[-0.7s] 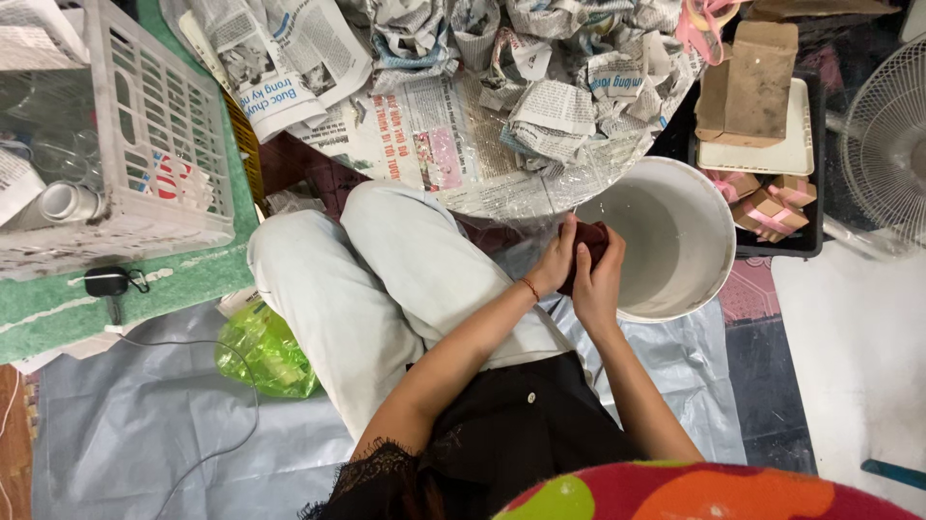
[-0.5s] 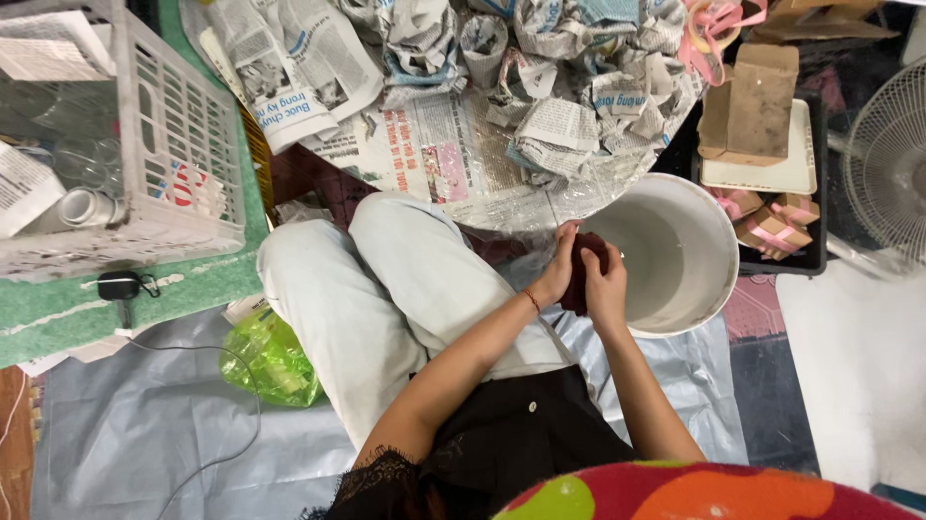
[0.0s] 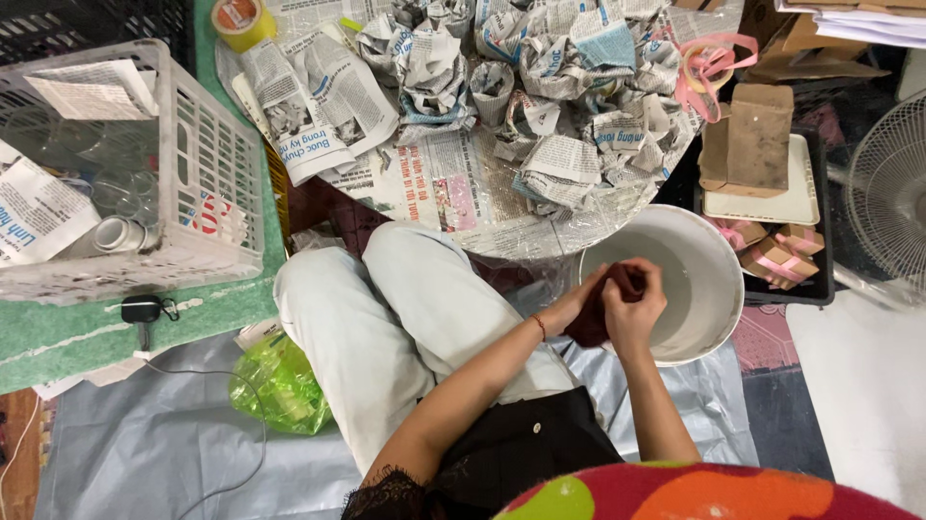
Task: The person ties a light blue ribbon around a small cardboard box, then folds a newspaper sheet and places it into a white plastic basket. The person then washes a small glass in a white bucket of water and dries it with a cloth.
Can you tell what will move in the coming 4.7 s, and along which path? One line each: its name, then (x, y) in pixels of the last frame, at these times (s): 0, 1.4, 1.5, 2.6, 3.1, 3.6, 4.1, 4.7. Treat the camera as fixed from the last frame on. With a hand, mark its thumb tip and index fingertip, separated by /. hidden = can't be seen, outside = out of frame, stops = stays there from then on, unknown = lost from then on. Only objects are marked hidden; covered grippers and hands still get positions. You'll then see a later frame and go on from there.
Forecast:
dark maroon cloth: (599, 306) (657, 275) (667, 272) (595, 305) (594, 300) (600, 298) (601, 301) (615, 293)
left hand: (598, 271)/(619, 292) (627, 315)/(607, 275) (619, 310)/(610, 282) (590, 273)/(602, 271) (590, 270)/(595, 263) (600, 273)/(603, 266) (602, 287)/(608, 277) (614, 288)/(604, 264)
right hand: (611, 279)/(626, 264) (707, 273)/(716, 266) (725, 273)/(736, 262) (598, 300)/(616, 292) (609, 292)/(626, 286) (609, 295)/(623, 283) (603, 299)/(615, 293) (629, 283)/(641, 273)

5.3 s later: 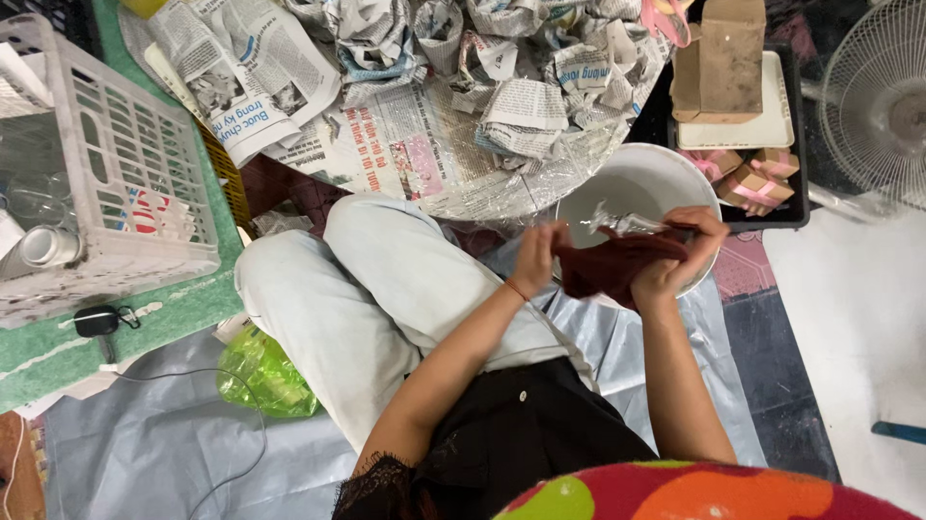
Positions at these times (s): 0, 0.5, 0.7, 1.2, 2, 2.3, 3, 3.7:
dark maroon cloth: (615, 266) (575, 265) (625, 266) (616, 258) (587, 268) (565, 261) (561, 262) (586, 287)
small clear glass: (615, 224) (571, 237) (557, 223) (564, 232) (568, 226) (563, 230) stops
left hand: (556, 231)/(568, 246) (549, 210)/(551, 225) (541, 206)/(547, 214) (541, 209)/(553, 210) (537, 205)/(548, 218) (541, 206)/(550, 224) (536, 205)/(542, 223) (533, 206)/(537, 226)
right hand: (670, 255)/(683, 222) (608, 254)/(601, 235) (676, 242)/(657, 230) (660, 241)/(652, 245) (639, 249)/(661, 211) (598, 251)/(609, 243) (590, 256)/(583, 244) (596, 262)/(577, 238)

